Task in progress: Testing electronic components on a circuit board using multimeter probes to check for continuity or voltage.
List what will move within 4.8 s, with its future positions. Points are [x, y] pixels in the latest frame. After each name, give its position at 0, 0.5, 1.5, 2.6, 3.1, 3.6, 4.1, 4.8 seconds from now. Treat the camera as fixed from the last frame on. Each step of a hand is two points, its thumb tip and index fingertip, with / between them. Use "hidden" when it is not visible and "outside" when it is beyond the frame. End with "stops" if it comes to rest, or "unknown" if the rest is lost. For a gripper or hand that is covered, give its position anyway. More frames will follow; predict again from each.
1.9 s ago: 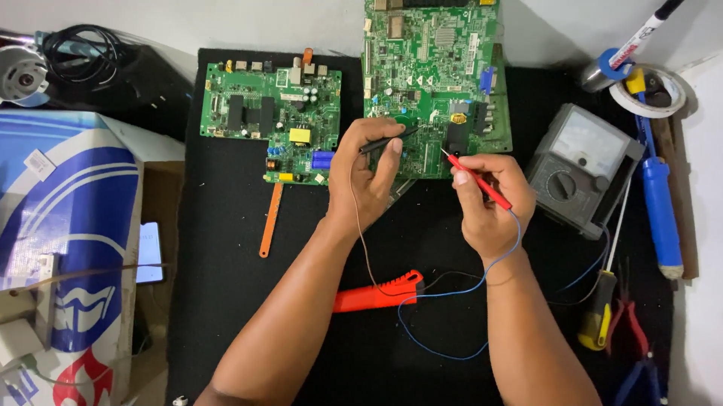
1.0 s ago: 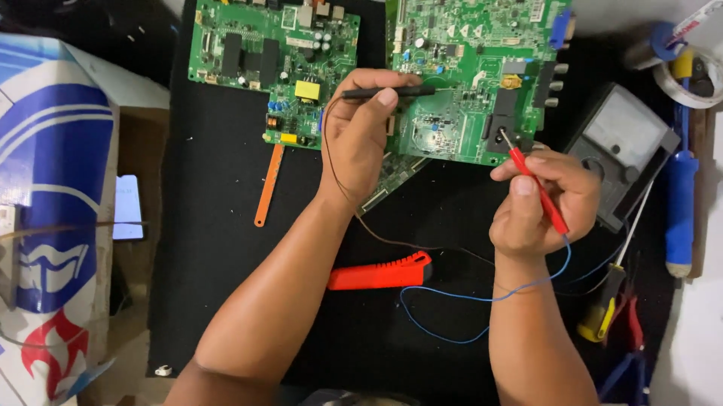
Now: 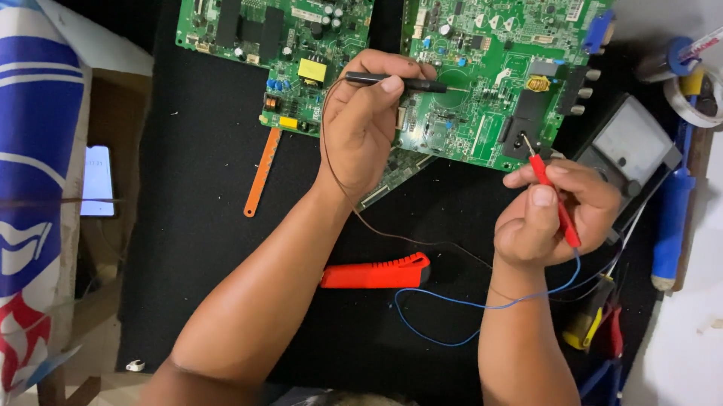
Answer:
black multimeter probe: [396, 82] [398, 82] [399, 82] [397, 82] [396, 82] [402, 84] [410, 91] [408, 91]
left hand: [393, 82]/[409, 72] [394, 82]/[410, 72] [397, 81]/[411, 72] [397, 82]/[410, 72] [396, 81]/[409, 71] [417, 86]/[415, 79] [424, 94]/[427, 85] [422, 94]/[427, 84]

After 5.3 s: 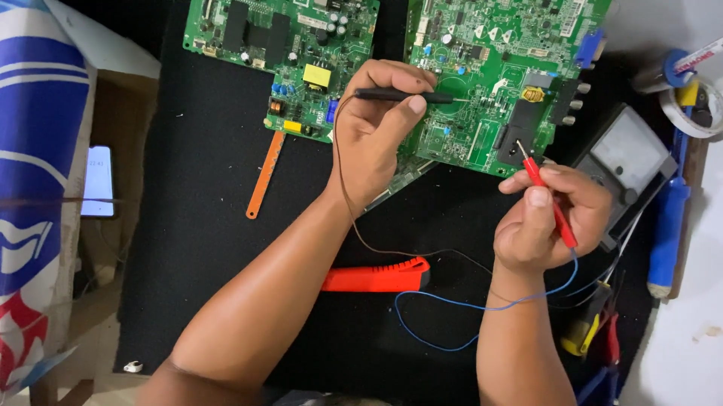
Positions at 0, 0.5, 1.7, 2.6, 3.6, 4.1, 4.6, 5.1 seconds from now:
large green circuit board: [500, 60] [499, 60] [551, 43] [550, 45] [550, 47] [546, 46] [525, 38] [502, 47]
black multimeter probe: [403, 96] [399, 93] [394, 104] [397, 106] [399, 112] [402, 111] [398, 102] [414, 105]
red multimeter probe: [549, 201] [603, 184] [590, 186] [590, 186] [592, 180] [592, 179] [581, 169] [565, 160]
left hand: [417, 98]/[418, 91] [413, 95]/[414, 89] [407, 110]/[407, 101] [412, 114]/[409, 105] [412, 121]/[409, 112] [414, 119]/[414, 107] [412, 106]/[412, 103] [422, 111]/[418, 104]
right hand: [539, 193]/[550, 180] [597, 179]/[615, 152] [555, 190]/[599, 160] [555, 188]/[600, 161] [568, 182]/[602, 156] [568, 184]/[599, 156] [538, 164]/[574, 145] [524, 145]/[555, 132]

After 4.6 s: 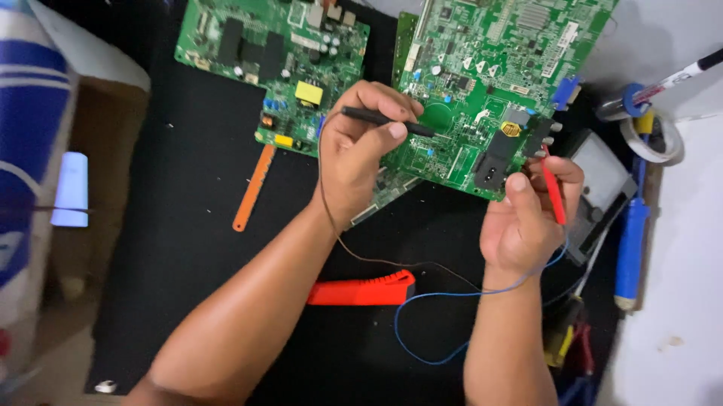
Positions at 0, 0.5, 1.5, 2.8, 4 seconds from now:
large green circuit board: [503, 70] [490, 78] [474, 79] [459, 79] [459, 79]
black multimeter probe: [389, 122] [403, 125] [412, 131] [404, 118] [419, 122]
red multimeter probe: [554, 188] [540, 180] [526, 185] [534, 186] [490, 197]
left hand: [402, 126]/[402, 123] [411, 131]/[407, 124] [439, 114]/[445, 113] [401, 128]/[413, 112] [410, 124]/[424, 102]
right hand: [515, 183]/[547, 167] [503, 166]/[530, 155] [497, 163]/[519, 151] [519, 167]/[529, 151] [474, 188]/[466, 188]

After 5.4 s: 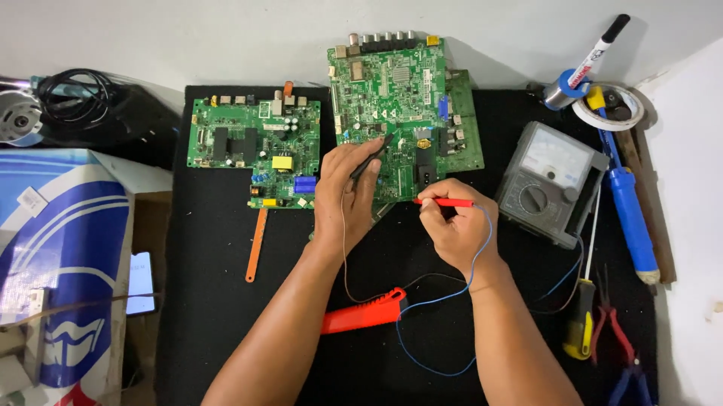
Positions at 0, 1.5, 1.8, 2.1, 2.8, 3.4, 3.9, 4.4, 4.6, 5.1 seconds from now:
left hand: [362, 161]/[368, 142] [362, 161]/[363, 138] [360, 164]/[367, 143] [358, 169]/[366, 144] [351, 171]/[364, 144] [353, 172]/[359, 142] [360, 171]/[365, 144] [352, 168]/[358, 138] stops

